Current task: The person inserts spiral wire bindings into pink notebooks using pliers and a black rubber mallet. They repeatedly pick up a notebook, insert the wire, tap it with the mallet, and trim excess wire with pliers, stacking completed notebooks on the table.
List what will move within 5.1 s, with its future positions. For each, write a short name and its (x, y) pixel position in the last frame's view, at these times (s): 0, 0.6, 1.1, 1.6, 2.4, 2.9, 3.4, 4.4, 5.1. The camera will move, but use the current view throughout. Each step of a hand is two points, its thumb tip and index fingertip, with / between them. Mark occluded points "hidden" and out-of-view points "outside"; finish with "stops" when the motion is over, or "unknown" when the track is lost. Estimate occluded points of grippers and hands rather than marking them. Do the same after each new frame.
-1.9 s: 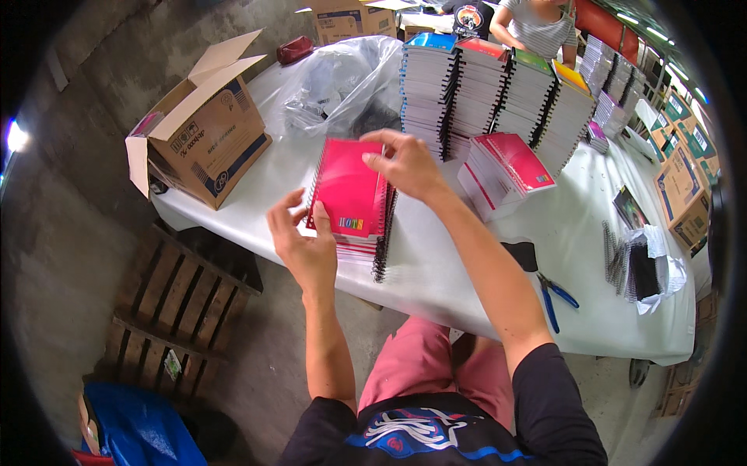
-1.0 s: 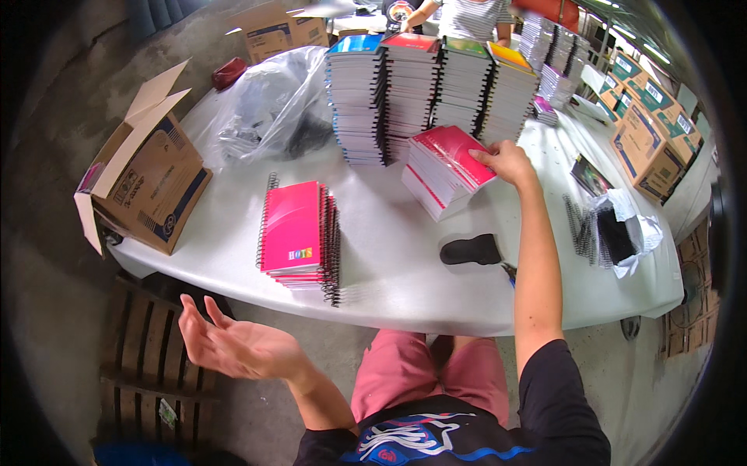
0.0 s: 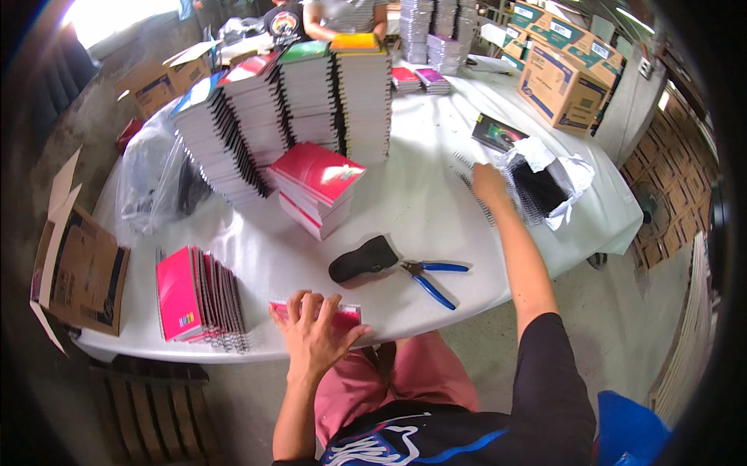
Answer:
pink notebook: (317, 315) (328, 313) (332, 307) (328, 309) (327, 312) (336, 314) (348, 310) (339, 295) (317, 286)
black rubber mallet pad: (363, 260) (363, 260) (363, 260) (363, 260) (389, 298) (355, 300) (340, 281) (378, 250) (378, 250)
blue-handled pliers: (431, 277) (431, 277) (431, 277) (431, 277) (431, 277) (431, 277) (431, 277) (428, 280) (344, 358)
black spiral wire: (479, 196) (394, 292) (394, 301) (390, 306) (404, 311) (398, 314) (368, 308) (344, 288) (327, 277)
left hand: (361, 323)/(337, 305) (367, 307)/(341, 307) (374, 302)/(343, 299) (362, 301)/(339, 303) (366, 313)/(328, 311) (366, 318)/(327, 308) (364, 312)/(303, 293) (335, 303)/(281, 285) (324, 309)/(270, 313)
right hand: (481, 177)/(480, 171) (391, 296)/(379, 287) (380, 306)/(376, 296) (359, 311)/(368, 302) (387, 288)/(370, 285) (375, 291)/(359, 288) (356, 285)/(346, 277) (440, 291)/(441, 265) (366, 348)/(346, 334)

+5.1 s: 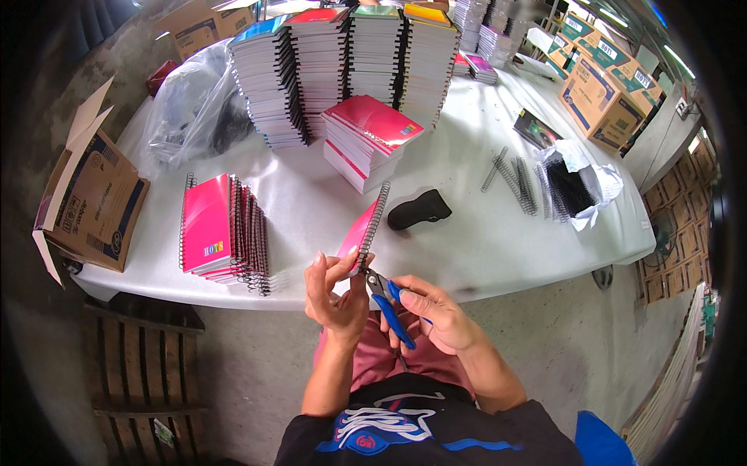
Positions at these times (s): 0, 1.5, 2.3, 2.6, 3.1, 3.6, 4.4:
pink notebook: (362, 231) (203, 224) (207, 218) stops
pink notebook: (375, 121) (375, 121) (375, 121) (377, 121) (355, 217) (350, 256) (354, 255)
blue-handled pliers: (390, 303) (478, 245) stops
black spiral wire: (375, 223) (227, 233) (234, 214) stops
black spiral wire: hidden hidden hidden hidden (501, 163) (499, 151) (422, 246)
left hand: (359, 259)/(310, 251) (185, 260)/(175, 240) (192, 271)/(171, 251) (191, 310)/(160, 286) (336, 229)/(334, 211) (391, 263)/(370, 251) (397, 260)/(371, 246)
right hand: (402, 301)/(379, 287) (189, 182)/(177, 162) (256, 136)/(263, 110) (393, 118)/(412, 117) (439, 165)/(447, 158) (494, 167)/(496, 140) (416, 258)/(411, 245)

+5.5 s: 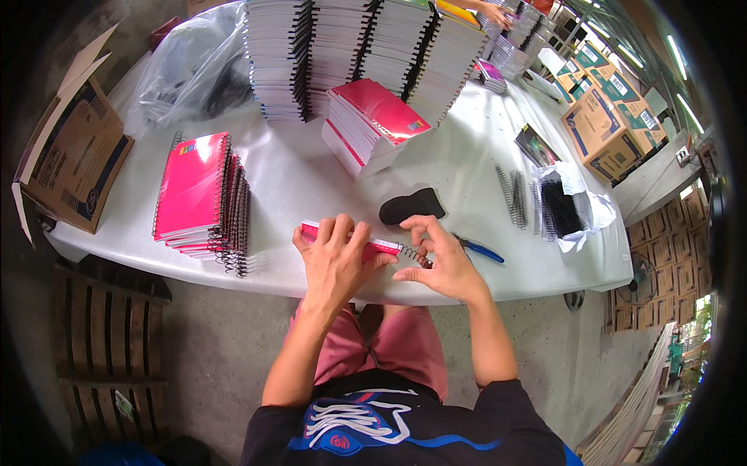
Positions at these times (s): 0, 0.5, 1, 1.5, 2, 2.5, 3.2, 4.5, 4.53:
pink notebook: (353, 245) (353, 245) (348, 248) (366, 252) (366, 254) (366, 257) (373, 236) (357, 218) (359, 217)
black rubber mallet pad: (412, 206) (409, 208) (398, 253) (391, 230) (382, 220) (361, 237) (438, 194) stops
black spiral wire: (418, 257) (431, 270) (427, 277) (419, 263) (398, 261) (393, 262) (382, 223) (363, 194) (365, 190)
left hand: (391, 257)/(362, 234) (390, 263)/(358, 244) (389, 264)/(357, 243) (383, 260)/(343, 232) (379, 264)/(325, 221) (379, 266)/(325, 223) (358, 239)/(308, 200) (312, 225)/(276, 196) (308, 226)/(278, 195)
right hand: (407, 243)/(404, 234) (426, 201)/(416, 192) (410, 240)/(400, 235) (397, 233)/(389, 221) (381, 238)/(371, 225) (365, 229)/(356, 218) (461, 279)/(474, 253) (452, 260)/(466, 239) (455, 259)/(470, 237)

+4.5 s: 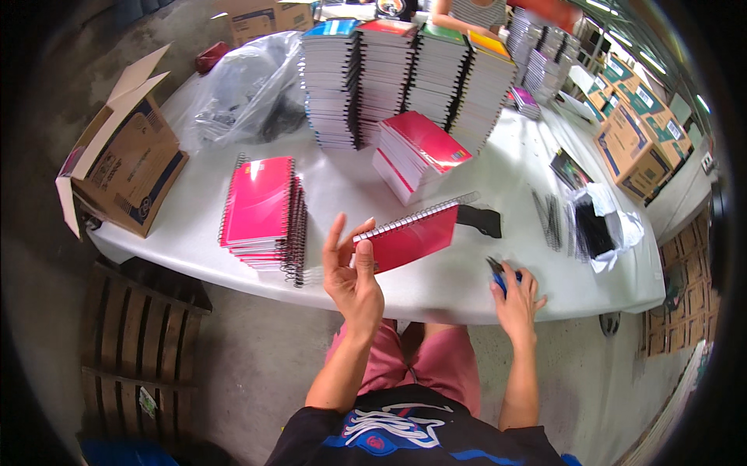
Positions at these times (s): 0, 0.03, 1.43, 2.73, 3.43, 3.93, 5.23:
pink notebook: (409, 238) (411, 237) (253, 197) stops
pink notebook: (426, 140) (426, 140) (430, 141) (410, 262) (411, 265) stops
blue-handled pliers: (502, 276) (504, 274) (521, 269) stops
black spiral wire: (414, 217) (416, 213) (227, 195) stops
black spiral wire: hidden hidden hidden hidden hidden (552, 217) (471, 280)
black spiral wire: hidden hidden hidden (497, 216) (508, 197) (536, 229) (536, 229)
short black spiral wire: hidden hidden hidden (521, 207) (539, 185) stops
left hand: (369, 243)/(337, 217) (365, 243)/(339, 216) (223, 290)/(196, 261) (442, 269)/(422, 260) (445, 276)/(429, 266) (451, 274)/(435, 263) (451, 279)/(427, 259)
right hand: (491, 281)/(504, 261) (493, 280)/(508, 260) (448, 149)/(463, 150) (535, 206)/(532, 201) (509, 201)/(513, 196) (550, 221)/(548, 208) (460, 273)/(456, 266)

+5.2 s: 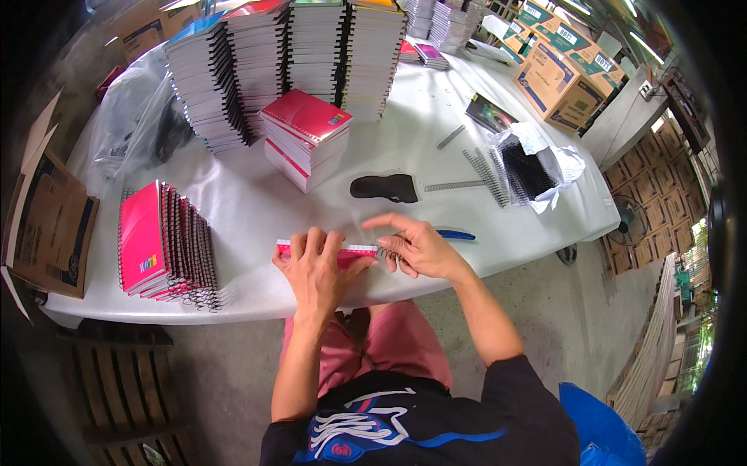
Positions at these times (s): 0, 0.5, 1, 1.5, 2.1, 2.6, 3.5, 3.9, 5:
pink notebook: (328, 254) (327, 255) (335, 264) (335, 261) (340, 254) (341, 261) (326, 244) (324, 230) (166, 173)
black rubber mallet pad: (384, 188) (376, 186) (381, 240) (381, 229) (338, 223) (332, 227) (359, 217) stops
blue-handled pliers: (453, 236) (453, 236) (453, 236) (453, 236) (453, 236) (453, 236) (368, 274) (357, 286) (450, 241)
black spiral wire: (394, 255) (403, 253) (405, 256) (393, 262) (363, 256) (349, 258) (339, 233) (336, 220) (138, 180)
left hand: (372, 259)/(339, 245) (367, 260)/(336, 250) (366, 266)/(332, 261) (363, 265)/(325, 251) (355, 262)/(297, 227) (354, 264)/(298, 234) (328, 250)/(246, 236) (324, 256)/(252, 238) (116, 298)/(81, 299)
right hand: (379, 251)/(375, 244) (388, 198)/(382, 187) (382, 247)/(368, 237) (380, 240)/(370, 229) (365, 233)/(352, 220) (356, 231)/(349, 223) (363, 294)/(360, 258) (355, 300)/(347, 266) (172, 122)/(172, 88)

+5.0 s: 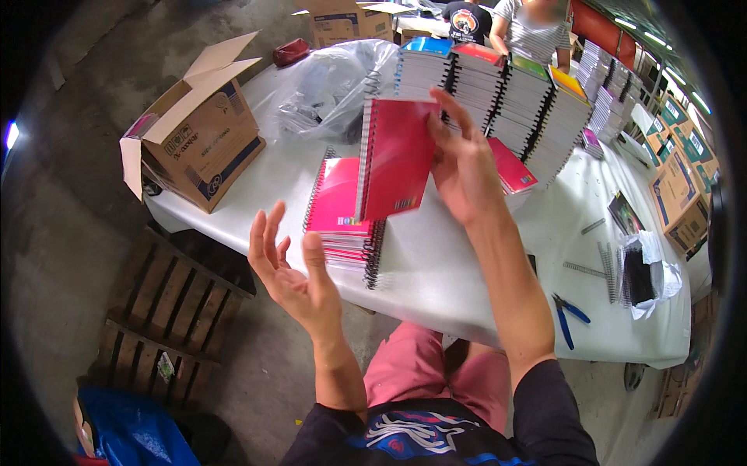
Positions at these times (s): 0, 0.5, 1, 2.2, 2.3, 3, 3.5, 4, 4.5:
pink notebook: (397, 157) (344, 197) stops
pink notebook: (512, 167) (512, 167) (505, 162) (448, 282) (450, 280) (454, 284) (454, 285) (457, 283) (460, 288)
black rubber mallet pad: (532, 264) (532, 264) (532, 264) (532, 264) (532, 264) (532, 264) (532, 264) (532, 264) (506, 293)
black spiral wire: (365, 149) (378, 206) stops
black spiral wire: (586, 269) (586, 269) (586, 269) (573, 266) (575, 261) (544, 284) (518, 301) (521, 315) (523, 313)
left hand: (313, 231)/(263, 212) (321, 225)/(296, 201) (399, 278)/(366, 245) (471, 295)/(472, 283) (483, 300)/(477, 282) (491, 290)/(471, 281) (492, 297)/(471, 281) (493, 299)/(467, 274) (489, 304)/(460, 281)
right hand: (432, 124)/(429, 94) (339, 168)/(294, 148) (512, 172)/(530, 172) (564, 267)/(561, 255) (564, 261)/(564, 246) (524, 277)/(528, 260) (502, 300)/(498, 285) (502, 306)/(494, 291) (502, 293)/(495, 289)

